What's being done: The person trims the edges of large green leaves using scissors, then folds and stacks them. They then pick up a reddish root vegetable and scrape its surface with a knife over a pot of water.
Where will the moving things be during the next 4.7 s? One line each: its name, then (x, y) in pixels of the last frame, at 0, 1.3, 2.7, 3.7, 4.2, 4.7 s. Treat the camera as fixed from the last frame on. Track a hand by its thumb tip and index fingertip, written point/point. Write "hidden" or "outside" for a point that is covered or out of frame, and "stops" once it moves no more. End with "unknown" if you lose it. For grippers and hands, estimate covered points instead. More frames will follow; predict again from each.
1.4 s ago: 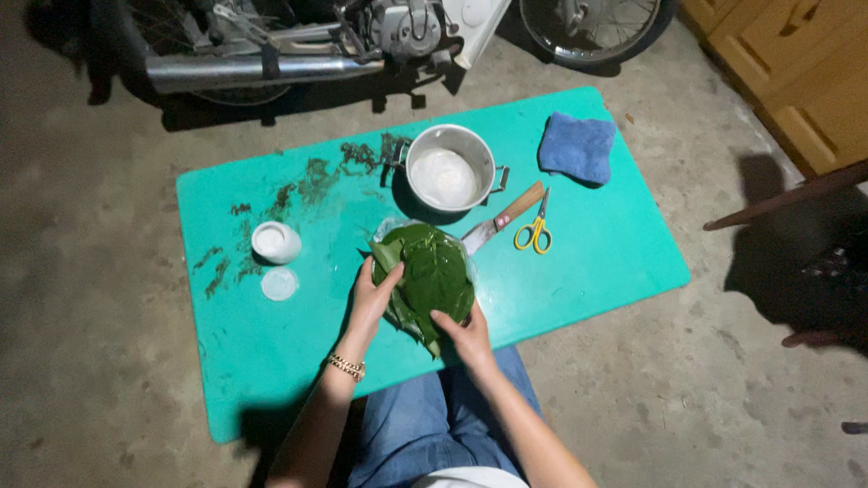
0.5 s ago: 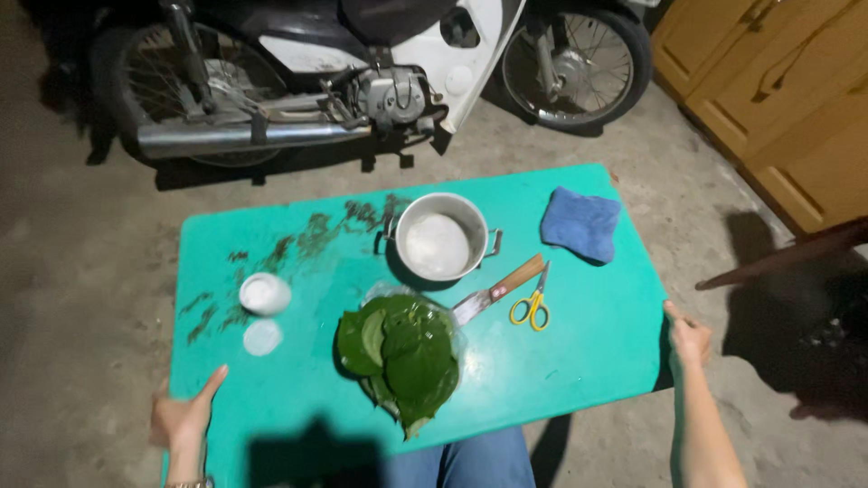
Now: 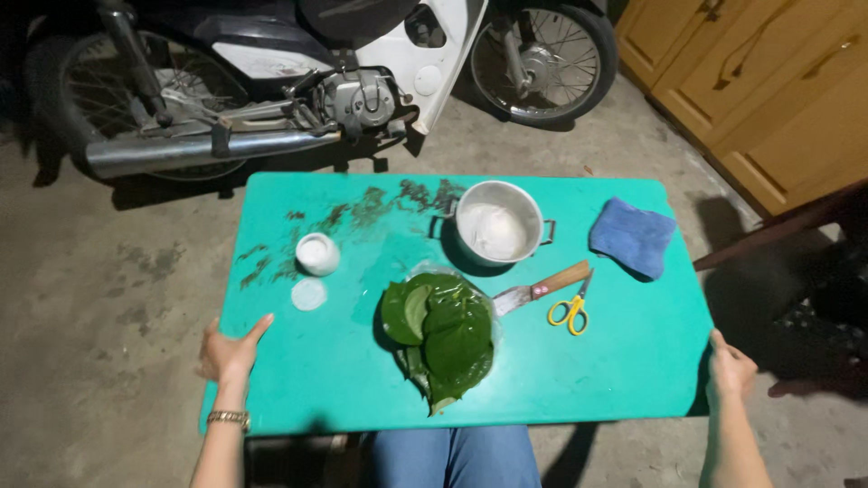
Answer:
turquoise plastic table: (457, 296) (439, 299) (448, 287) stops
yellow-handled scissors: (576, 301) (576, 301) (534, 363) (519, 370) (501, 376) (519, 380)
single green leaf: hidden hidden (442, 332) (457, 369) (461, 374) (459, 395)
left hand: (273, 318)/(236, 319) (265, 292)/(232, 282) (432, 339)/(422, 315) (456, 367)/(463, 355) (442, 378)/(453, 346) (440, 393)/(448, 354)
right hand: (712, 324)/(720, 340) (683, 372)/(718, 369) (542, 391)/(539, 383) (482, 386)/(488, 371) (463, 385)/(474, 373) (482, 392)/(489, 375)

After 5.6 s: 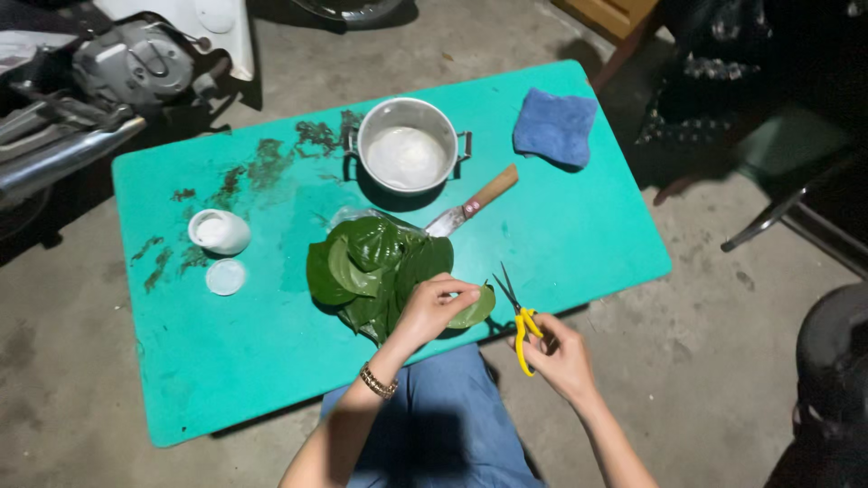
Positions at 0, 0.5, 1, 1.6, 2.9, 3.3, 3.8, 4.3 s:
yellow-handled scissors: (519, 312) (502, 313) (520, 285) (513, 273) (473, 354) stops
single green leaf: (472, 306) (469, 304) (472, 306) (461, 304) (427, 307) (441, 318) (441, 318) (434, 316)
left hand: (475, 296)/(476, 289) (474, 294)/(473, 286) (465, 293)/(473, 296) (461, 320)/(449, 277) (431, 317)/(428, 286) (442, 327)/(441, 295) stops
right hand: (517, 342)/(523, 334) (499, 337)/(513, 344) (497, 317)/(497, 289) (480, 297)/(487, 281) (461, 386)/(461, 376) (459, 382)/(457, 376) (466, 379)/(461, 381) (470, 380)/(467, 387)

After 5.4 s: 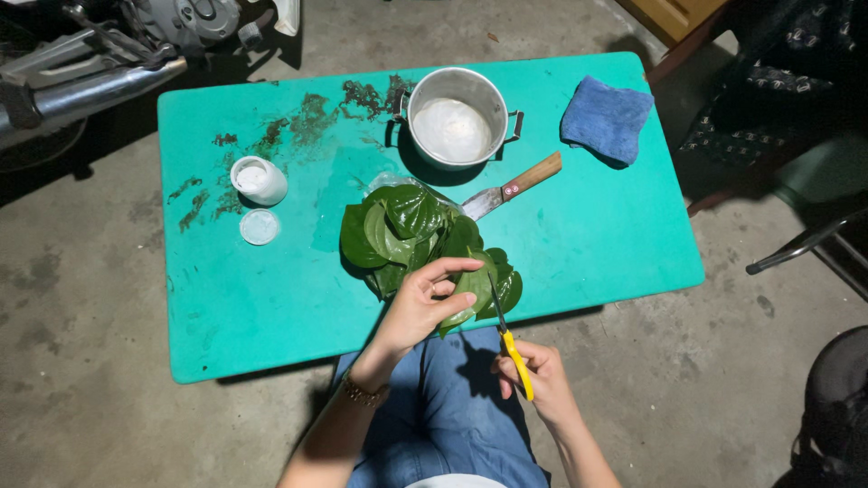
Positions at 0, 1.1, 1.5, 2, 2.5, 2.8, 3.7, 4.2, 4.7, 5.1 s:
yellow-handled scissors: (506, 333) (509, 334) (503, 347) (490, 339) (493, 333) (495, 332) (505, 328) (485, 345) (515, 318) (553, 271)
single green leaf: (471, 287) (472, 292) (466, 275) (465, 277) (472, 284) (474, 285) (460, 273) (451, 269) (455, 272) (445, 284)
left hand: (473, 301)/(480, 264) (474, 308)/(483, 268) (467, 288)/(465, 245) (469, 291)/(459, 246) (477, 298)/(470, 253) (480, 302)/(473, 255) (457, 286)/(450, 243) (455, 287)/(447, 251) (456, 288)/(438, 235) (439, 284)/(440, 242)
right hand: (502, 362)/(497, 371) (501, 362)/(499, 372) (495, 378)/(486, 372) (477, 370)/(473, 362) (480, 364)/(479, 359) (484, 364)/(484, 361) (493, 363)/(483, 353) (476, 383)/(468, 369) (501, 344)/(494, 334) (546, 291)/(571, 291)

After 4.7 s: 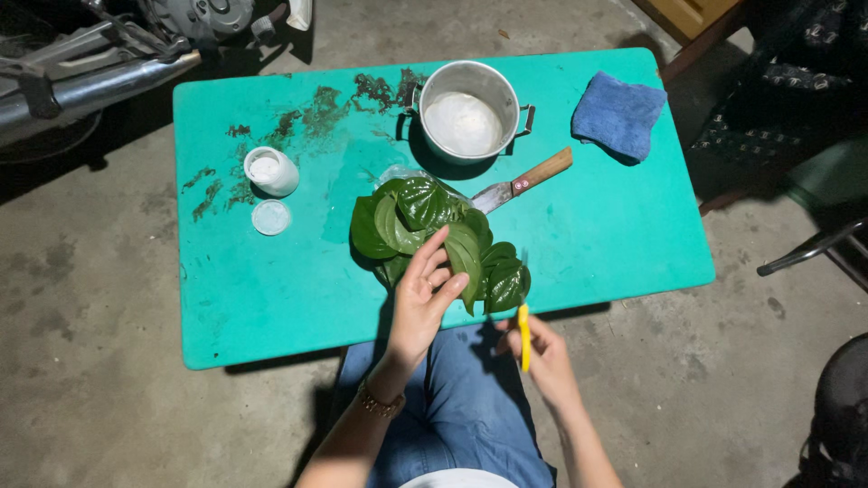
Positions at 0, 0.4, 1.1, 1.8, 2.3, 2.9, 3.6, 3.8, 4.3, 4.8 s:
yellow-handled scissors: (522, 312) (561, 266) (561, 250) stops
single green leaf: (464, 263) (454, 275) (456, 291) (469, 308) (428, 315) (411, 315) (405, 282) (404, 281) (395, 274) (392, 268)
left hand: (465, 278)/(447, 226) (447, 274)/(449, 234) (454, 291)/(437, 244) (449, 302)/(450, 265) (436, 315)/(437, 295) (416, 319)/(416, 301) (396, 310)/(405, 287) (394, 305)/(412, 299) (377, 294)/(396, 274) (372, 294)/(394, 277)
right hand: (508, 337)/(501, 328) (554, 286)/(579, 287) (556, 273)/(579, 263) (500, 297)/(505, 293) (441, 299)/(451, 290) (428, 309)/(428, 299) (421, 303)/(421, 293) (421, 302)/(419, 301) (553, 268)/(555, 263) (568, 280)/(584, 265)

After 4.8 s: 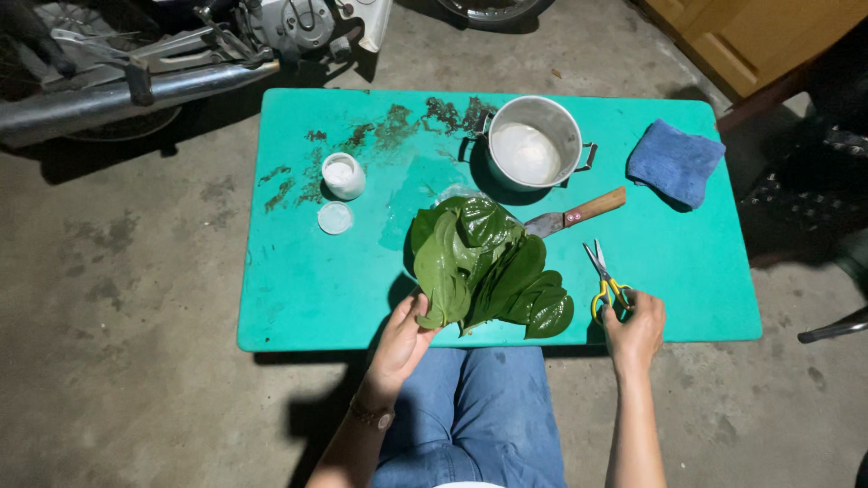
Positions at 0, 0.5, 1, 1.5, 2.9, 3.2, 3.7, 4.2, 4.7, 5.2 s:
yellow-handled scissors: (605, 279) (604, 283) (487, 222) (360, 169) (358, 225) (367, 235) (389, 258) (397, 275) (397, 274) (385, 282)
single green leaf: (439, 275) (415, 281) (327, 267) (283, 222) (300, 200) (315, 209) (320, 212) (328, 222) (332, 228) (335, 226)
left hand: (419, 297)/(440, 284) (393, 296)/(418, 282) (307, 285)/(334, 264) (292, 236)/(292, 221) (304, 225)/(313, 208) (314, 233)/(326, 212) (319, 240)/(331, 220) (322, 252)/(335, 232) (322, 253)/(336, 234) (329, 251)/(342, 231)
right hand: (607, 308)/(625, 295) (607, 303)/(623, 301) (499, 243)/(500, 222) (380, 179)/(383, 169) (387, 241)/(386, 220) (397, 251)/(394, 232) (417, 274)/(418, 260) (427, 280)/(419, 297) (427, 275)/(416, 295) (407, 303)/(418, 298)

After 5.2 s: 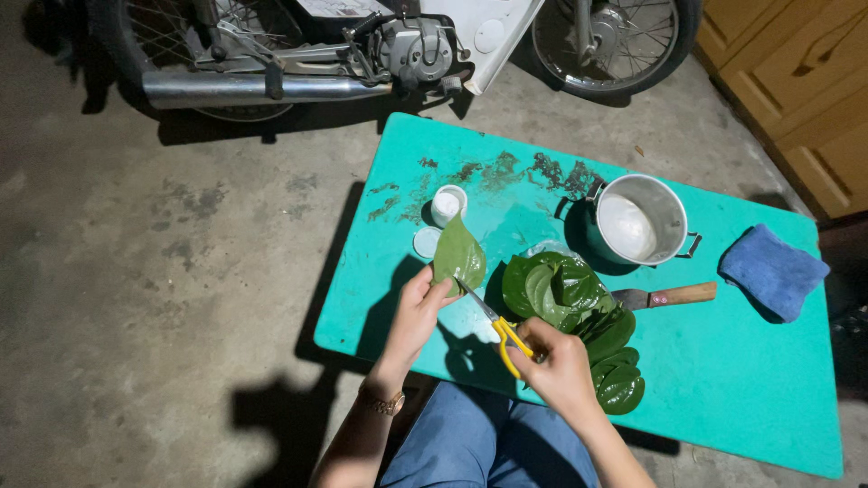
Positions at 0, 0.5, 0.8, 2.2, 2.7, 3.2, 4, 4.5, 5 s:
yellow-handled scissors: (496, 323) (501, 321) (509, 317) (465, 231) (457, 196) stops
single green leaf: (458, 256) (455, 263) (445, 259) (405, 275) (413, 278) (469, 304) (512, 348) (510, 363) (504, 352)
left hand: (448, 278)/(462, 262) (444, 282)/(458, 268) (437, 283)/(449, 266) (395, 296)/(405, 274) (403, 303)/(409, 276) (457, 328)/(465, 297) (474, 349)/(494, 340) (484, 363)/(503, 355) (489, 351)/(499, 351)
right hand: (510, 348)/(520, 346) (514, 347)/(526, 339) (515, 340)/(528, 351) (467, 253)/(473, 249) (465, 221)/(475, 205) (504, 319)/(492, 312) (534, 364)/(528, 360) (530, 374)/(528, 374) (520, 369)/(522, 365)

